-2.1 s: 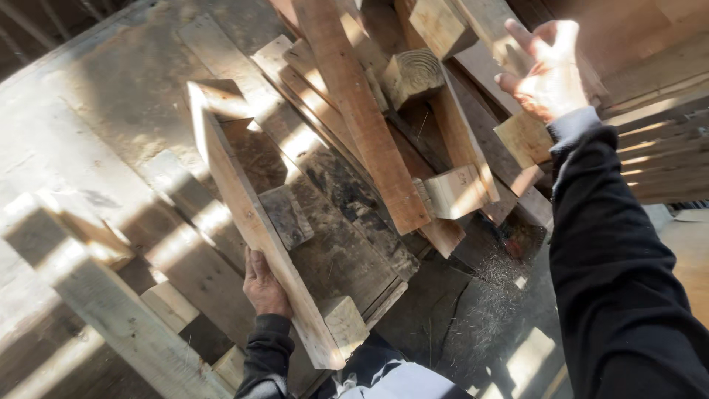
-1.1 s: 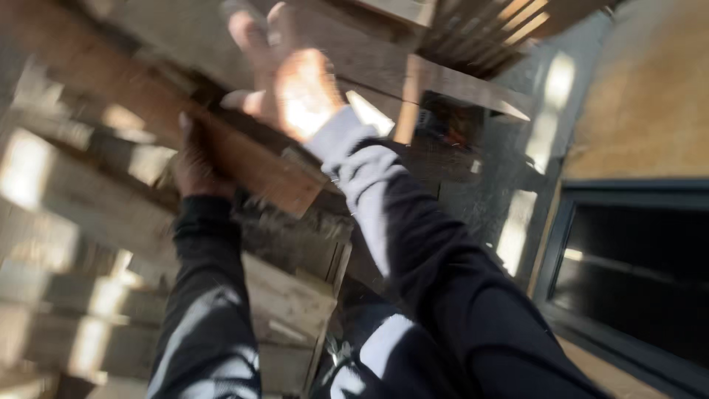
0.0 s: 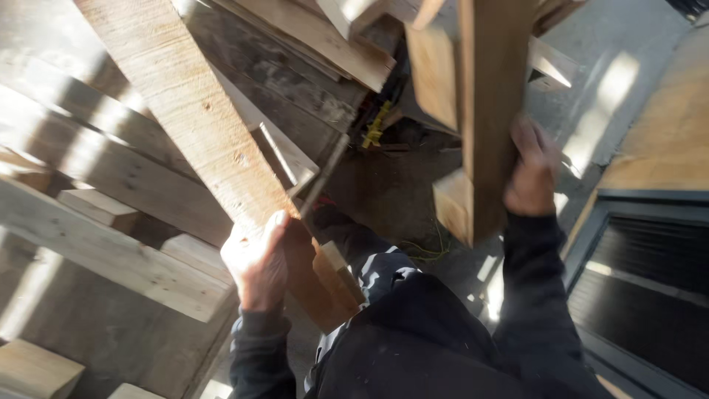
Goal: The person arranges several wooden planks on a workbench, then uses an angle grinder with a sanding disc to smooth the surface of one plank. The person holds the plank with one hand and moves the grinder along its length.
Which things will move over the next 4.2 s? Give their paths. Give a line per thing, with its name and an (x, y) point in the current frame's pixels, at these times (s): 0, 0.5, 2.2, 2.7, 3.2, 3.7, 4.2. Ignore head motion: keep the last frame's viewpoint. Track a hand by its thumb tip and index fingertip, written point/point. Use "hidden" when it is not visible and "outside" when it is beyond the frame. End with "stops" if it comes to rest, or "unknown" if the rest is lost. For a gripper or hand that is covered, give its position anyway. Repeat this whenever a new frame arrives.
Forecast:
reddish pallet plank with blocks: (199, 127) (414, 209) outside outside outside stops
brown pallet plank with small yellowish blocks: (493, 89) (545, 232) (516, 15) stops
pallet plank with ring-grained blocks: outside outside outside outside outside (610, 80) outside
left hand: (280, 215)/(275, 206) (392, 290)/(382, 279) outside/(569, 1) outside (422, 20)/(406, 24) (547, 177)/(528, 174) outside
right hand: (522, 131)/(506, 140) (573, 277)/(562, 275) (555, 24)/outside unknown

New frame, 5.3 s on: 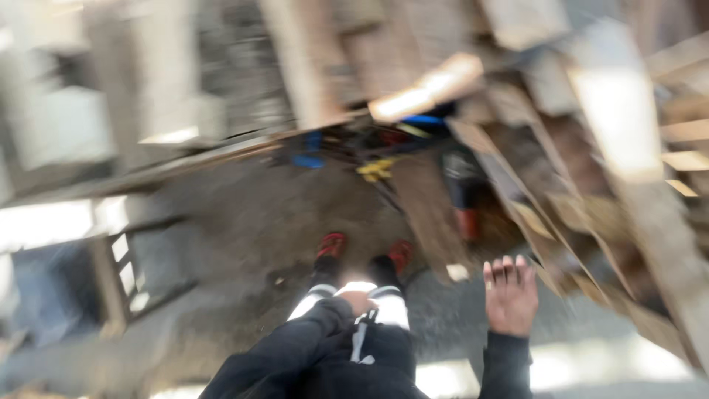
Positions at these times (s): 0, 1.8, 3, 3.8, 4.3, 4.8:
pale tan pallet plank with blocks: (166, 55) (181, 80) (181, 35) outside (196, 21) (247, 29)
left hand: (384, 306)/(380, 288) (185, 136)/(190, 119) (168, 89)/(183, 89) (137, 119)/(160, 96) (98, 158)/(138, 103) (72, 137)/(72, 126)
right hand: (535, 269)/(521, 270) (334, 241)/(337, 239) (189, 82)/(212, 69) (254, 75)/(245, 80) (234, 58)/(219, 77) (231, 33)/(248, 46)

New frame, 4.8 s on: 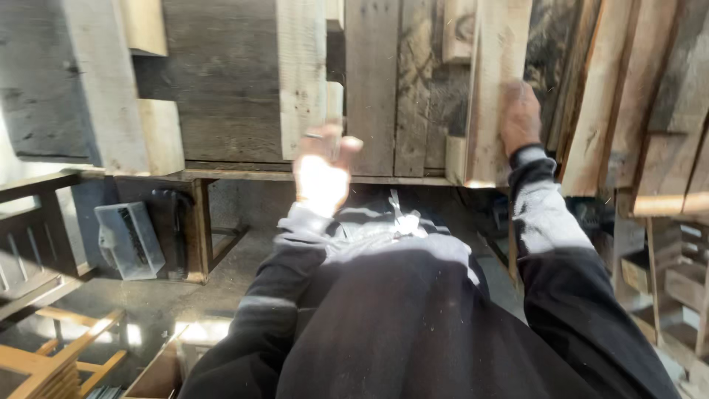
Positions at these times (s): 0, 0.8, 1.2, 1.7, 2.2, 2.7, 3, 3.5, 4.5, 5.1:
pale tan pallet plank with blocks: (501, 55) (478, 75) (495, 56) (513, 52) (515, 31) (501, 37) (491, 46) (495, 49) (501, 38) (502, 39)
greenish-grey pallet plank with blocks: (301, 50) (296, 57) (307, 45) (387, 43) (359, 9) (304, 5) (308, 8) (306, 22) outside (272, 7)
left hand: (336, 143)/(329, 127) (326, 94)/(269, 64) (311, 60)/(308, 51) (403, 75)/(387, 75) (354, 80)/(348, 80) (305, 32)/(282, 4) (313, 56)/(290, 31) (318, 68)/(291, 41) (204, 9)/outside outside
right hand: (516, 77)/(503, 81) (508, 76)/(488, 78) (510, 75)/(503, 82) (528, 78)/(524, 90) (526, 86)/(525, 97) (513, 99)/(509, 110) (507, 100)/(500, 110) (506, 101)/(498, 114) (513, 86)/(508, 95) (512, 92)/(506, 103)

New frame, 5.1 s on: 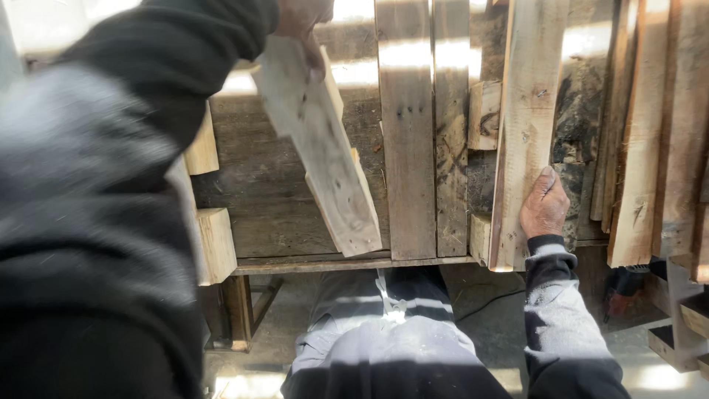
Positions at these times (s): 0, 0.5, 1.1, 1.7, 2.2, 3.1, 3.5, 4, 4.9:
greenish-grey pallet plank with blocks: (314, 127) (308, 88) (308, 88) (308, 88) (308, 88) (308, 88) (308, 88) (312, 86) (362, 168)
left hand: (317, 74)/(315, 37) (380, 134)/(379, 109) (374, 162)/(373, 137) (375, 138)/(374, 137) (374, 94)/(372, 104) (399, 143)/(391, 138) (394, 35)/(394, 32) (318, 94)/(282, 71) (350, 148)/(316, 122)
right hand: (548, 169)/(540, 173) (550, 174)/(542, 179) (546, 168)/(535, 172) (544, 165)/(536, 167) (507, 180)/(514, 164) (387, 160)/(402, 137) (392, 151)/(399, 139) (338, 165)/(353, 137) (375, 188)/(379, 179)

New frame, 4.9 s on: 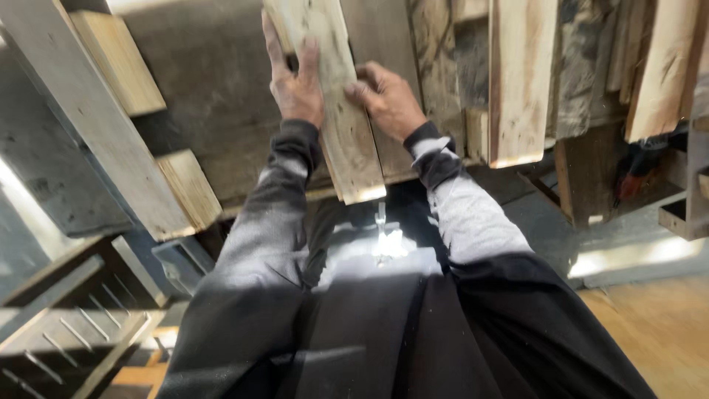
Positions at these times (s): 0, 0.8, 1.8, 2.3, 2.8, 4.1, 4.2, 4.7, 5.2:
pale tan pallet plank with blocks: (521, 44) outside outside outside outside stops
greenish-grey pallet plank with blocks: (327, 61) outside stops
grey pallet plank with large pale blocks: (83, 105) (83, 105) (83, 105) (83, 105) (83, 105) (113, 31) (120, 11) (218, 40) (167, 102)
left hand: (309, 39)/(261, 12) (393, 59)/(362, 10) (471, 2)/outside outside (496, 64)/(479, 23) (212, 218)/(173, 202) (212, 215)/(172, 202) (174, 138)/(120, 90) (65, 134)/(78, 114)
right hand: (351, 88)/(354, 77) (521, 72)/(559, 47) (535, 84)/(546, 53) (538, 81)/(549, 52) (533, 62)/(555, 30) (173, 76)/(182, 74) (186, 81)/(195, 77) (247, 81)/(255, 110) (203, 109)/(216, 130)

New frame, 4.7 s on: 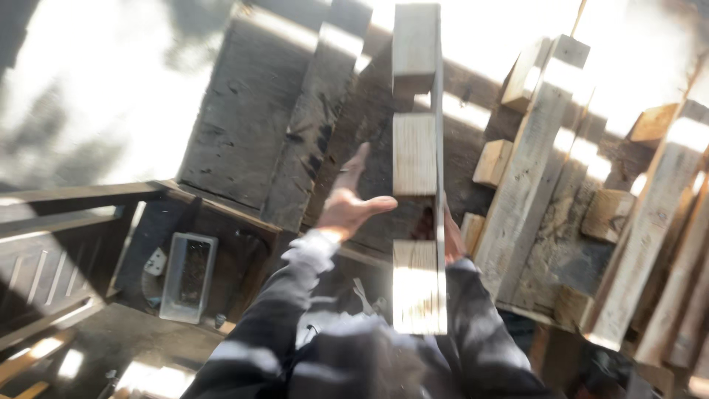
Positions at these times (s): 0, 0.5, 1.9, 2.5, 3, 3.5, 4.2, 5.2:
grey pallet plank with large pale blocks: (427, 161) (356, 166) (341, 172) (318, 153) (296, 118) (296, 118) hidden hidden
left hand: (391, 203)/(361, 149) (330, 156)/(317, 141) (342, 213)/(350, 147) (313, 205)/(336, 142) (438, 378)/(459, 398) outside outside (488, 320)/(480, 313)
right hand: (437, 196)/(425, 213) (399, 193)/(385, 207) (386, 273)/(383, 266) (354, 295)/(357, 286) outside outside outside (500, 339)/(500, 331)

